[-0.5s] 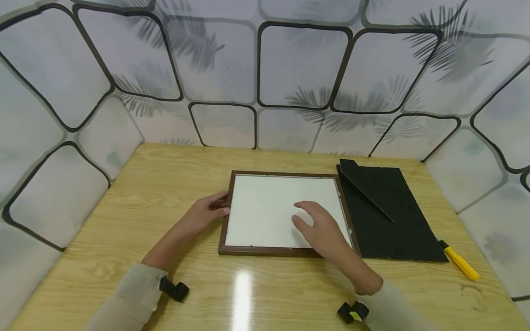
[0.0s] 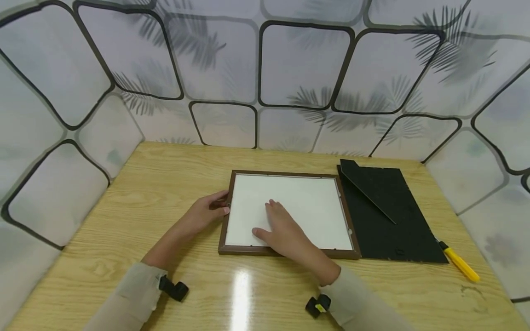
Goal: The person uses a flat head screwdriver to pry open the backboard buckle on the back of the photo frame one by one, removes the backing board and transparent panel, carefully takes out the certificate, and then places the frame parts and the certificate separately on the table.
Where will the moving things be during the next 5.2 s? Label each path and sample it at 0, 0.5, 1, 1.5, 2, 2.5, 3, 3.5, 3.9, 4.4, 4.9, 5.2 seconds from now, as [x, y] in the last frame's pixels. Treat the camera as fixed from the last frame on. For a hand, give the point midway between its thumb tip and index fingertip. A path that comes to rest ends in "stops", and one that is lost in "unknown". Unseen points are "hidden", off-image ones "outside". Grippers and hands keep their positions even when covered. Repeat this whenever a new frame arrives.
white paper certificate with pink border: [287, 211] [287, 211] [287, 211] [288, 215] [288, 215] [288, 215] [288, 216] [288, 215] [290, 214] [296, 211] [302, 205] [312, 197]

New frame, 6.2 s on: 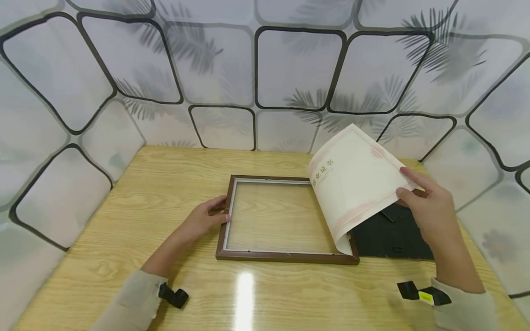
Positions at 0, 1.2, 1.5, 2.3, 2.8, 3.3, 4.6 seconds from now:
brown wooden photo frame: [287, 218] [284, 231] [284, 232] [283, 236] [284, 238] [282, 241] [282, 248]
white paper certificate with pink border: [354, 180] [359, 129] [372, 127] [339, 168] [317, 179] [307, 172] [279, 174]
left hand: [228, 205] [224, 216] [224, 216] [223, 219] [223, 220] [221, 224] [219, 230]
right hand: [398, 177] [389, 115] [406, 114] [387, 170] [361, 185] [352, 177] [318, 185]

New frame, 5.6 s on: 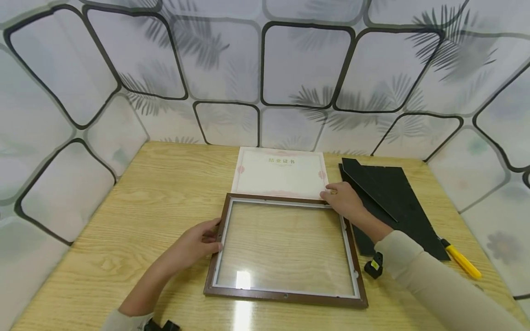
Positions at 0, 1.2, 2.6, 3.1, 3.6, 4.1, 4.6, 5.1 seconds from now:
left hand: [222, 229] [222, 226] [223, 224] [223, 222] stops
right hand: [323, 190] [262, 277] [259, 297] [259, 296] [260, 295] [260, 294] [267, 275] [267, 273]

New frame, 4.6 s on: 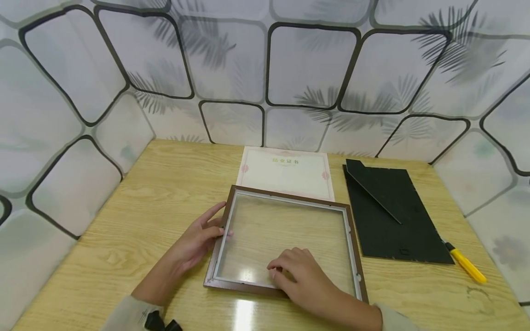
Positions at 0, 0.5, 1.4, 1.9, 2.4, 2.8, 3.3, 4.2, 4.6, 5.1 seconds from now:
right hand: [269, 273] [269, 271] [270, 268] [270, 267] [258, 266] [258, 266] [246, 267] [233, 268] stops

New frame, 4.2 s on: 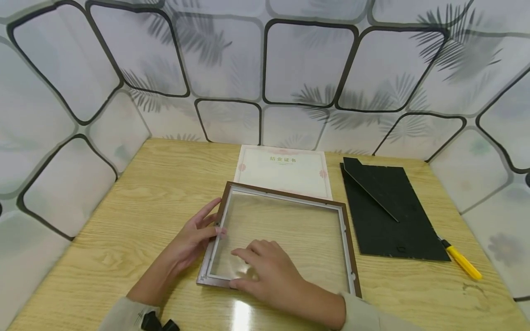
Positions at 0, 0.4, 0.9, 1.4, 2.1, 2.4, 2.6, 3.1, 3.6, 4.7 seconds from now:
transparent plastic panel: [284, 239] [284, 240] [284, 241] [284, 242] [283, 243] [285, 238] [288, 233] [302, 222] [348, 221] [382, 220]
right hand: [231, 268] [228, 269] [229, 268] [231, 265] [228, 267] [236, 255] [241, 249] [270, 232] [365, 200] [470, 188]

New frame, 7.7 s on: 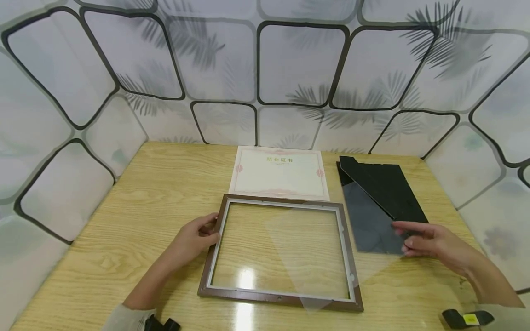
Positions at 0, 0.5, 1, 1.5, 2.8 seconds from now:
transparent plastic panel: [333, 246] [331, 247] [332, 241] [333, 224] [291, 179]
right hand: [397, 232] [394, 236] [397, 231] [400, 221] [347, 175]

